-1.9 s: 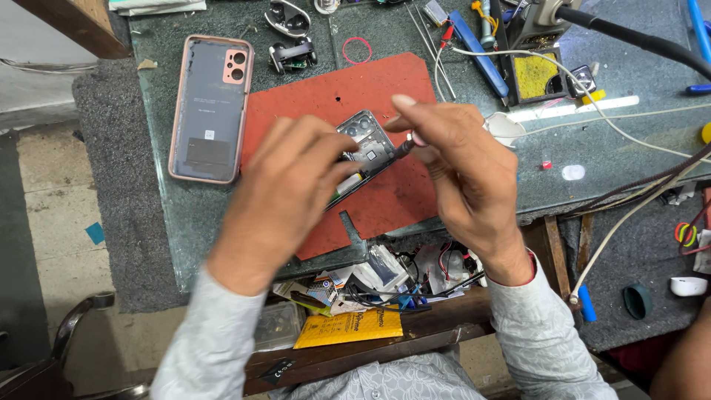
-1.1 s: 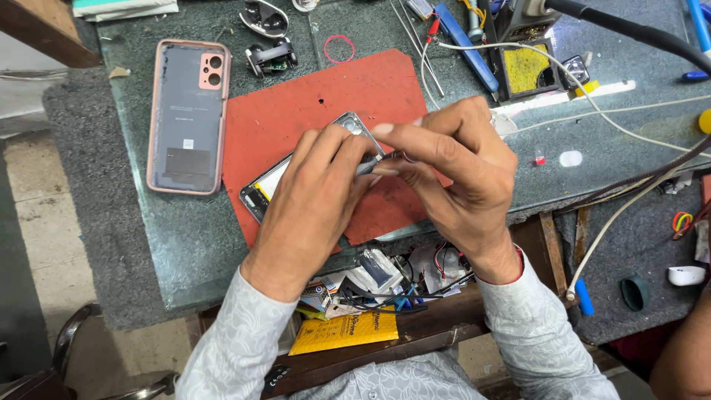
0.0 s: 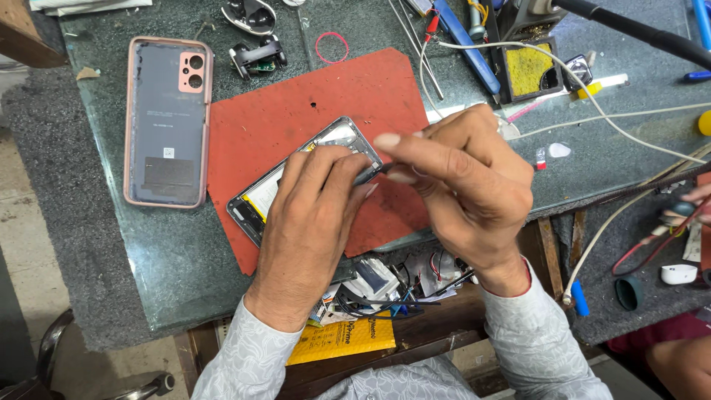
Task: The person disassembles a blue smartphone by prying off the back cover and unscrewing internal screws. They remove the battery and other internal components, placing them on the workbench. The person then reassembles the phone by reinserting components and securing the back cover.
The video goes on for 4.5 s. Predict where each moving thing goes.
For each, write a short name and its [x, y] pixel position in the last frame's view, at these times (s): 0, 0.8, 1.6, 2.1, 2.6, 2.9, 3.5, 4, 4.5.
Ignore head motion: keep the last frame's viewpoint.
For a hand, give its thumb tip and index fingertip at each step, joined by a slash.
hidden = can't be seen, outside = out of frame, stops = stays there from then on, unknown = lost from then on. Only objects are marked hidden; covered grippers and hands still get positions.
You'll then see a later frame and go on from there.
precision screwdriver with red cap: [393, 168] [392, 177] [440, 151] [423, 148] [401, 145] [388, 149] [363, 153] [367, 147] [373, 140]
left hand: [372, 194]/[365, 158] [375, 189]/[368, 159] [371, 177]/[366, 167] [279, 159]/[278, 154] [151, 164]/[130, 168] [154, 160]/[140, 160] [348, 181]/[346, 148] [361, 177]/[351, 149] [362, 166]/[347, 145]
right hand: [397, 168]/[390, 129] [400, 183]/[384, 150] [438, 152]/[470, 103] [423, 147]/[451, 105] [399, 144]/[420, 103] [379, 148]/[392, 104] [366, 149]/[350, 116] [385, 150]/[354, 104] [374, 149]/[366, 93]

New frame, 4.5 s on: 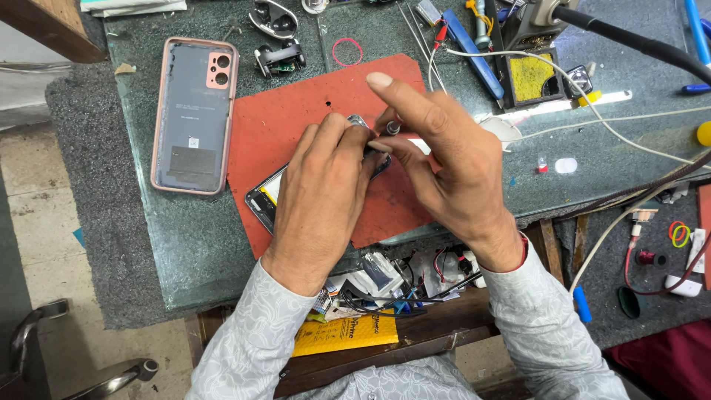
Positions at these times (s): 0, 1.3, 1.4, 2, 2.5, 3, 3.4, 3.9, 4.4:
precision screwdriver with red cap: [391, 129] [391, 125] [389, 122] [381, 124] [372, 130] [366, 121] [367, 124] [374, 133] [398, 118]
left hand: [377, 156]/[364, 137] [185, 146]/[170, 148] [187, 150]/[171, 150] [247, 157]/[243, 137] [329, 170]/[329, 148] [329, 169]/[328, 153] [336, 171]/[331, 152] [341, 174]/[333, 151] [351, 168]/[340, 141]
right hand: [390, 139]/[389, 82] [386, 129]/[406, 79] [384, 129]/[404, 81] [356, 134]/[376, 92] [387, 138]/[362, 95] [387, 131]/[356, 84] [366, 134]/[351, 94] [378, 134]/[356, 90] [390, 125]/[412, 65]

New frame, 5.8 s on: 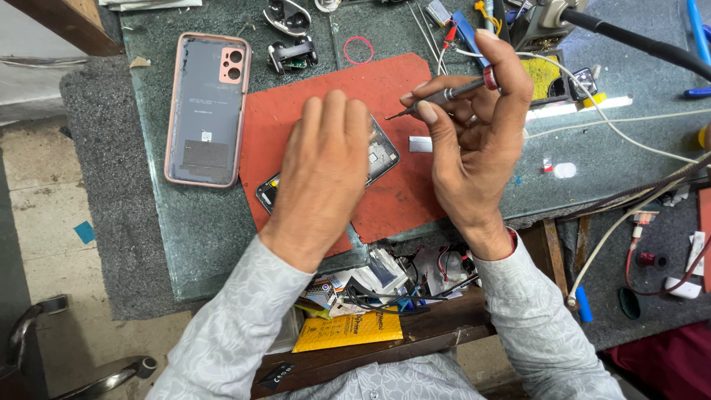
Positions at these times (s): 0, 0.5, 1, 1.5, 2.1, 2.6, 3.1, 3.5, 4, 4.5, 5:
precision screwdriver with red cap: [444, 96] [408, 95] [392, 97] [383, 95] [385, 90] [378, 103] [380, 90] [383, 94] [398, 84] [401, 83] [406, 86]
left hand: [358, 133]/[354, 128] [182, 153]/[178, 147] [180, 144]/[169, 140] [314, 157]/[315, 134] [324, 158]/[321, 132] [321, 161]/[323, 134] [321, 161]/[323, 134] [322, 159]/[324, 135] stops
right hand: [426, 100]/[484, 48] [396, 99]/[433, 45] [369, 106]/[394, 57] [391, 108]/[372, 62] [362, 106]/[370, 48] [378, 99]/[364, 64] [386, 92]/[377, 46] [383, 97]/[373, 47] [376, 96]/[406, 23] [385, 97]/[414, 39] [389, 96]/[424, 44]

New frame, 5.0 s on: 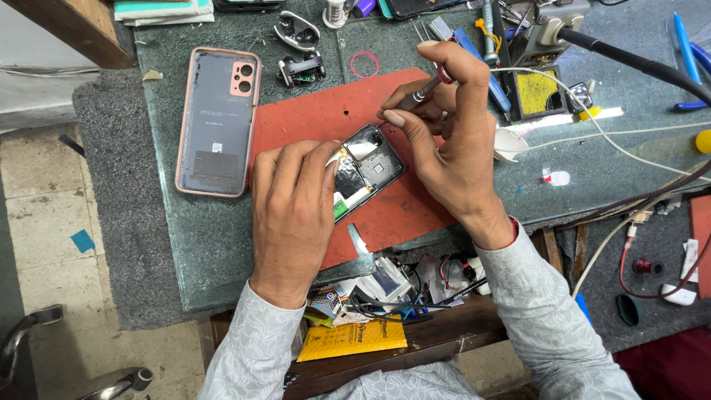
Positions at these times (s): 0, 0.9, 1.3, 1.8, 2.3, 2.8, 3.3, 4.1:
precision screwdriver with red cap: [416, 98] [447, 95] [568, 217] hidden hidden hidden [569, 304] [409, 117]
left hand: [337, 168]/[335, 143] [351, 163]/[348, 139] [379, 150]/[380, 116] [386, 149]/[389, 114] [384, 148]/[386, 115] [383, 152]/[385, 113] [381, 148]/[384, 116] [373, 149]/[381, 104]
right hand: [397, 107]/[434, 58] [417, 108]/[478, 57] [534, 235]/[524, 214] [615, 259]/[601, 246] [671, 228]/[684, 220] [682, 220]/outside [571, 185]/[666, 131] [411, 126]/[411, 88]

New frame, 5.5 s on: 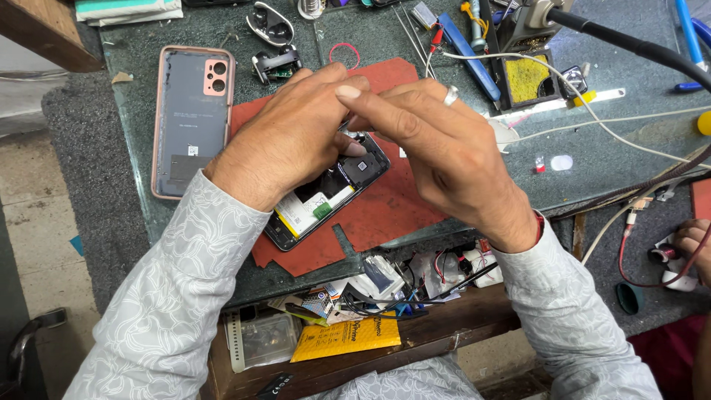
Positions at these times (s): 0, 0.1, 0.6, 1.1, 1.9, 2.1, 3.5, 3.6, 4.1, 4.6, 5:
precision screwdriver with red cap: hidden hidden [395, 113] [401, 120] [409, 120] [412, 119] [345, 134] [343, 133] [338, 130] [327, 133] [313, 131]
left hand: [348, 142]/[361, 91] [353, 145]/[364, 90] [354, 147]/[355, 118] [360, 154]/[351, 119] [358, 153]/[346, 119] [358, 153]/[347, 119] [162, 183]/[162, 165] [157, 183]/[163, 161] [297, 234]/[259, 194] [318, 245]/[264, 191] [318, 247]/[260, 190]
right hand: [396, 129]/[355, 94] [394, 128]/[361, 92] [404, 115]/[404, 76] [410, 122]/[417, 107] [414, 125]/[432, 113] [416, 123]/[438, 112] [353, 141]/[340, 109] [350, 141]/[334, 105] [341, 140]/[319, 98] [326, 143]/[307, 105] [326, 141]/[273, 110]

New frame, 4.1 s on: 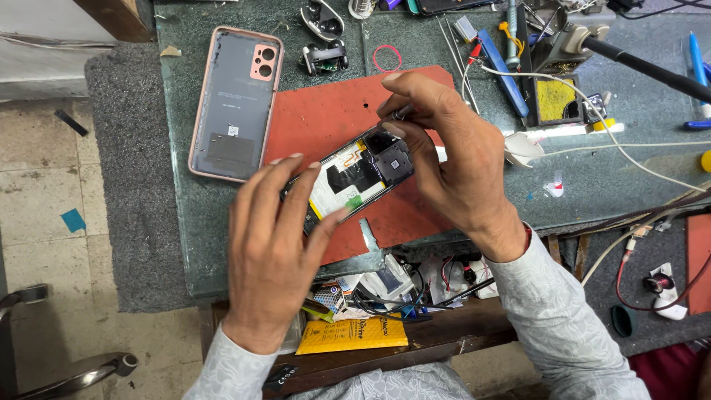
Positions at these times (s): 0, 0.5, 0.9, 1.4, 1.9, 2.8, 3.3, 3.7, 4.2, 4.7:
precision screwdriver with red cap: [400, 113] [391, 114] [384, 109] [381, 100] [394, 101] [415, 103] [454, 137] [441, 150] [427, 150] [426, 156]
left hand: [338, 213]/[309, 168] [354, 227]/[315, 166] [354, 228]/[313, 164] [359, 236]/[321, 167] [361, 235]/[325, 173] [354, 165]/[351, 136] [365, 143]/[364, 127] [368, 141]/[362, 125] [351, 145]/[337, 122] [216, 143]/[213, 125]
right hand: [396, 125]/[393, 78] [383, 125]/[382, 83] [389, 122]/[358, 81] [391, 122]/[362, 67] [382, 124]/[362, 89] [405, 114]/[429, 59] [444, 144]/[488, 100] [432, 158]/[467, 105] [423, 157]/[453, 106] [421, 161]/[455, 113]

